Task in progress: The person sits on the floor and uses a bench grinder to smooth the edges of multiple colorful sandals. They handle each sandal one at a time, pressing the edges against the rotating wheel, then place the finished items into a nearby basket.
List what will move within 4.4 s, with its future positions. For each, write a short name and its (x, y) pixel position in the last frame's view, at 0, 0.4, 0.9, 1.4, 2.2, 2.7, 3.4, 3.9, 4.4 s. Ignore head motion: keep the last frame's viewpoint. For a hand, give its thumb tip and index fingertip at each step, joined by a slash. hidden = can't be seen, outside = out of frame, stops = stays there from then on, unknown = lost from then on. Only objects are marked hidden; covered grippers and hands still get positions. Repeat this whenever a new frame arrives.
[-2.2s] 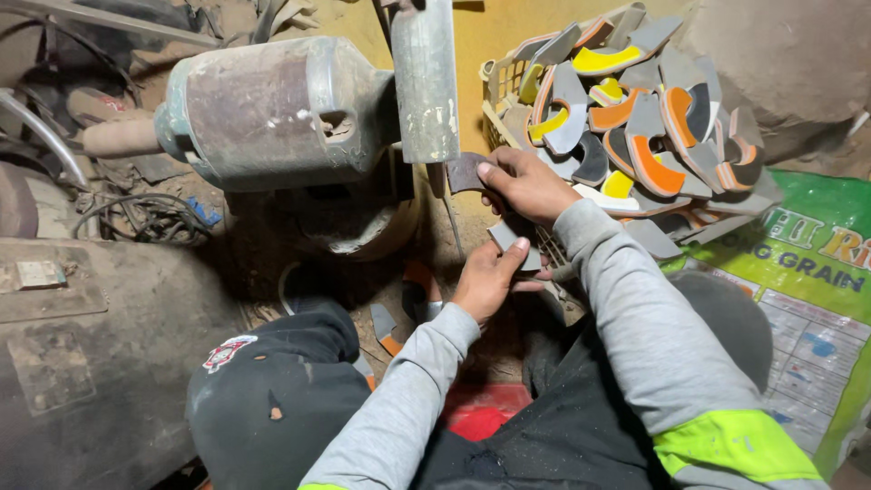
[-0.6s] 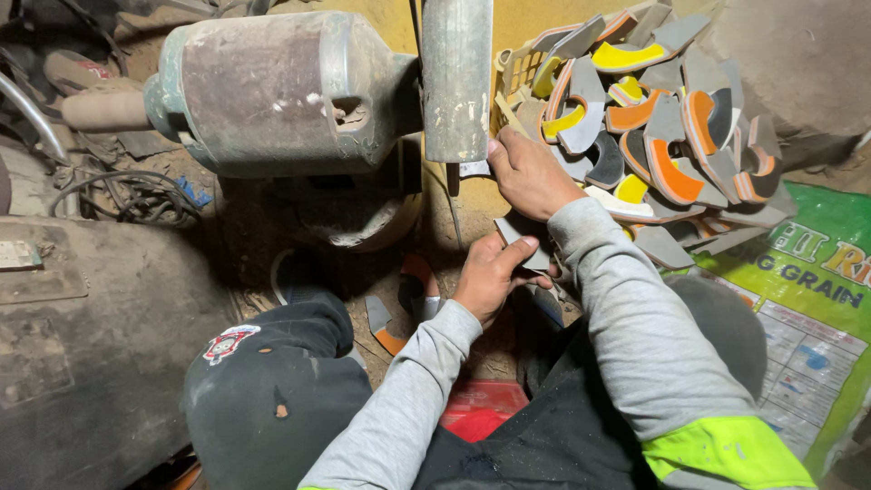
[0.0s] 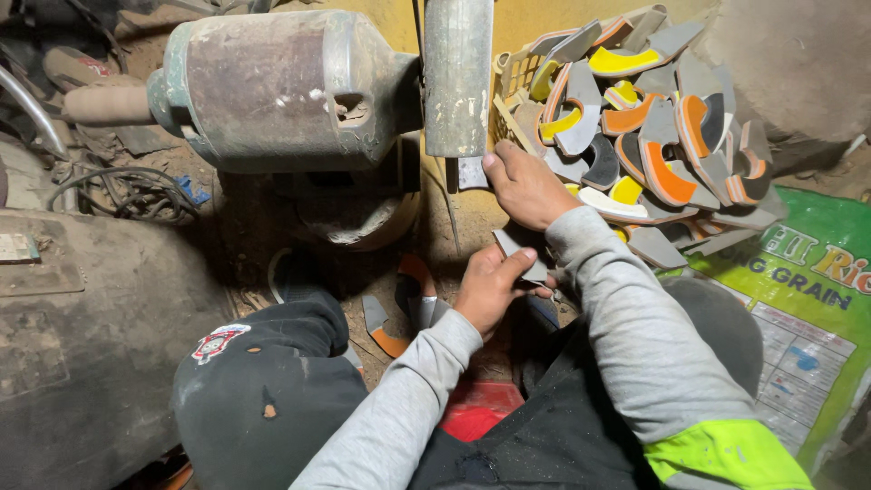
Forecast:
curved gray and black sandal piece with orange-striped edge: (512, 229) (505, 216) (508, 218) (500, 221) (510, 221) (493, 221) (508, 213) (490, 203) (486, 195)
left hand: (529, 253)/(539, 259) (532, 254)/(537, 261) (522, 234)/(537, 236) (520, 266)/(515, 273) (521, 236)/(534, 238) (501, 266)/(491, 251) (532, 273)/(515, 246) (547, 258)/(537, 239) (558, 242)/(550, 222)
right hand: (489, 159)/(498, 167) (496, 163)/(499, 168) (489, 137)/(497, 146) (497, 172)/(490, 170) (489, 135)/(495, 146) (497, 174)/(490, 168) (490, 205)/(513, 180) (491, 219)/(473, 169) (492, 209)/(485, 158)

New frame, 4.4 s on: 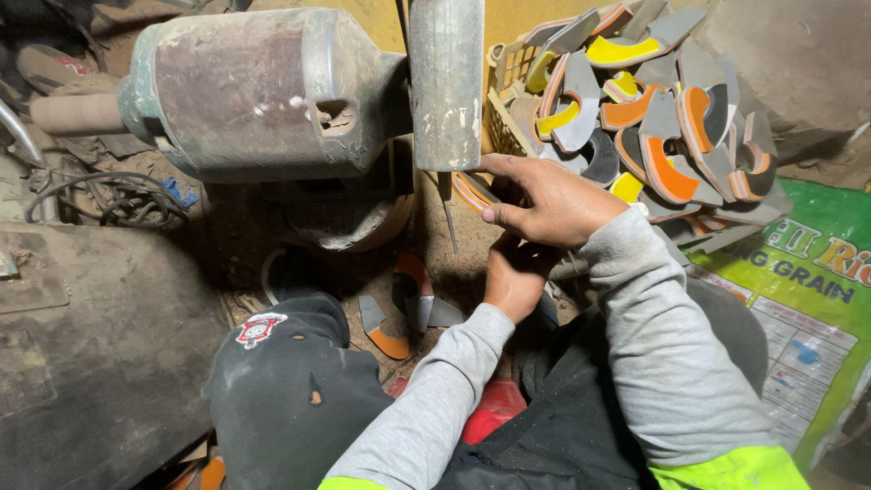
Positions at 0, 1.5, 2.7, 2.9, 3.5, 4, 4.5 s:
curved gray and black sandal piece with orange-striped edge: (482, 199) (492, 222) (474, 219) (472, 219) (467, 214) stops
left hand: (558, 245)/(548, 224) (525, 268)/(534, 251) (483, 249)/(498, 259) (477, 244)/(492, 262) (469, 236)/(486, 247) (462, 231)/(479, 242) (460, 223)/(478, 234)
right hand: (488, 216)/(480, 161) (477, 177)/(471, 163) (468, 163)/(460, 145) (463, 160)/(464, 146) (453, 152)/(471, 149) (448, 153)/(469, 151) (455, 148)/(470, 150)

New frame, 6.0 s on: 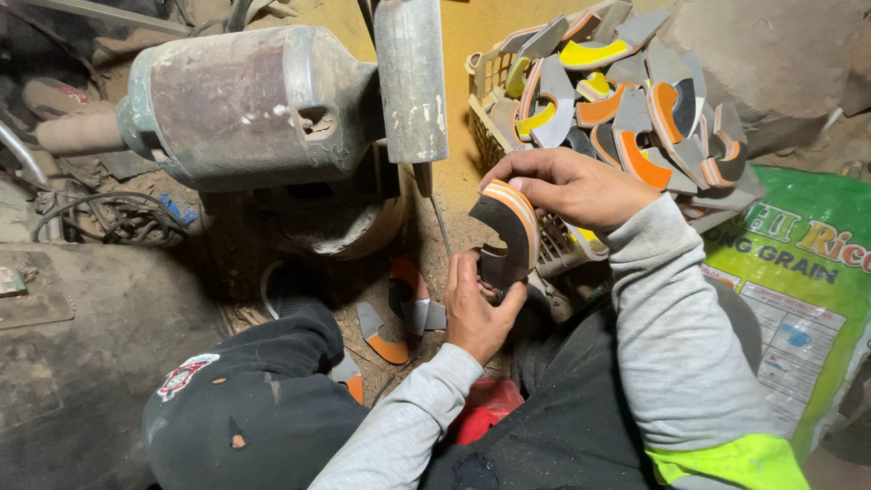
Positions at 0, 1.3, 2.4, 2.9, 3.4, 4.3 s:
curved gray and black sandal piece with orange-striped edge: (510, 229) (459, 189) (460, 187) (461, 199) (462, 209) (464, 195)
left hand: (517, 284)/(487, 260) (536, 229)/(543, 215) (512, 250)/(516, 211) (489, 241)/(494, 214) (456, 227)/(467, 208) (466, 214)/(469, 213)
right hand: (511, 191)/(485, 190) (470, 195)/(474, 171) (460, 177)/(469, 148) (455, 165)/(468, 129) (457, 145)/(473, 136) (462, 133)/(477, 129)

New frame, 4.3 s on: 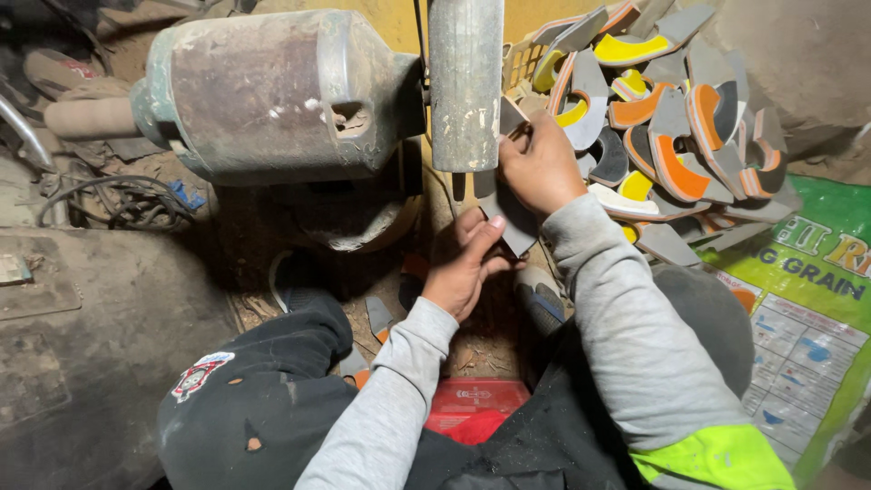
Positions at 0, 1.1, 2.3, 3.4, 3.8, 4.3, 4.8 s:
left hand: (499, 223)/(499, 221) (501, 234)/(516, 227) (484, 207)/(488, 212) (509, 258)/(501, 236) (497, 222)/(501, 220) (493, 211)/(494, 210) (507, 227)/(518, 225)
right hand: (497, 136)/(512, 132) (489, 157)/(511, 146) (480, 129)/(509, 115) (514, 179)/(518, 178) (488, 139)/(513, 127) (482, 136)/(512, 118) (482, 147)/(504, 136)

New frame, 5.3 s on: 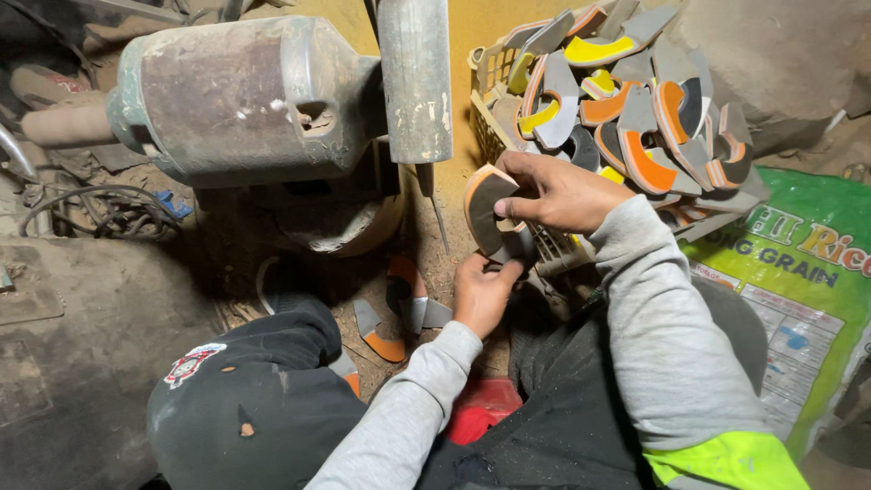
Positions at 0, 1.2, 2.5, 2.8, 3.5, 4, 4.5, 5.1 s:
curved gray and black sandal piece with orange-striped edge: (487, 218) (461, 180) (467, 190) (468, 195) (463, 193) (460, 181) (491, 233) (473, 187)
left hand: (519, 262)/(520, 250) (544, 207)/(561, 197) (521, 233)/(529, 204) (503, 231)/(516, 209) (462, 219)/(475, 202) (454, 193)/(454, 189) (552, 265)/(557, 265) (560, 207)/(565, 192)
right hand: (498, 210)/(496, 184) (469, 179)/(475, 156) (461, 160)/(465, 129) (464, 152)/(475, 126) (451, 126)/(475, 115) (453, 109)/(481, 104) (480, 209)/(477, 207) (477, 179)/(478, 150)

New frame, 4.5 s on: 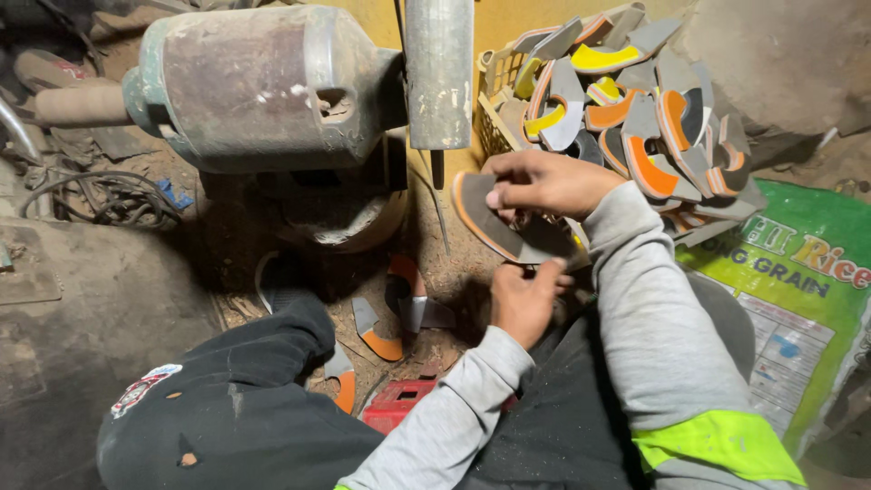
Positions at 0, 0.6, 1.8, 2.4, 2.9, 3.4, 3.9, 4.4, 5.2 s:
curved gray and black sandal piece with orange-striped edge: (498, 229) (481, 183) (477, 186) (471, 177) (503, 236) (498, 211) (498, 210) (481, 185) (469, 178)
left hand: (557, 262)/(562, 263) (565, 207)/(570, 192) (512, 229)/(512, 229) (468, 189)/(473, 184) (576, 259)/(580, 262) (480, 261)/(477, 240) (522, 244)/(507, 216) (553, 217)/(533, 189) (555, 201)/(536, 173)
right hand: (490, 203)/(486, 201) (488, 174)/(489, 146) (481, 142)/(495, 137) (462, 113)/(477, 116) (494, 212)/(492, 203) (518, 216)/(515, 185) (507, 217)/(495, 173) (493, 197)/(475, 162) (477, 186)/(471, 147)

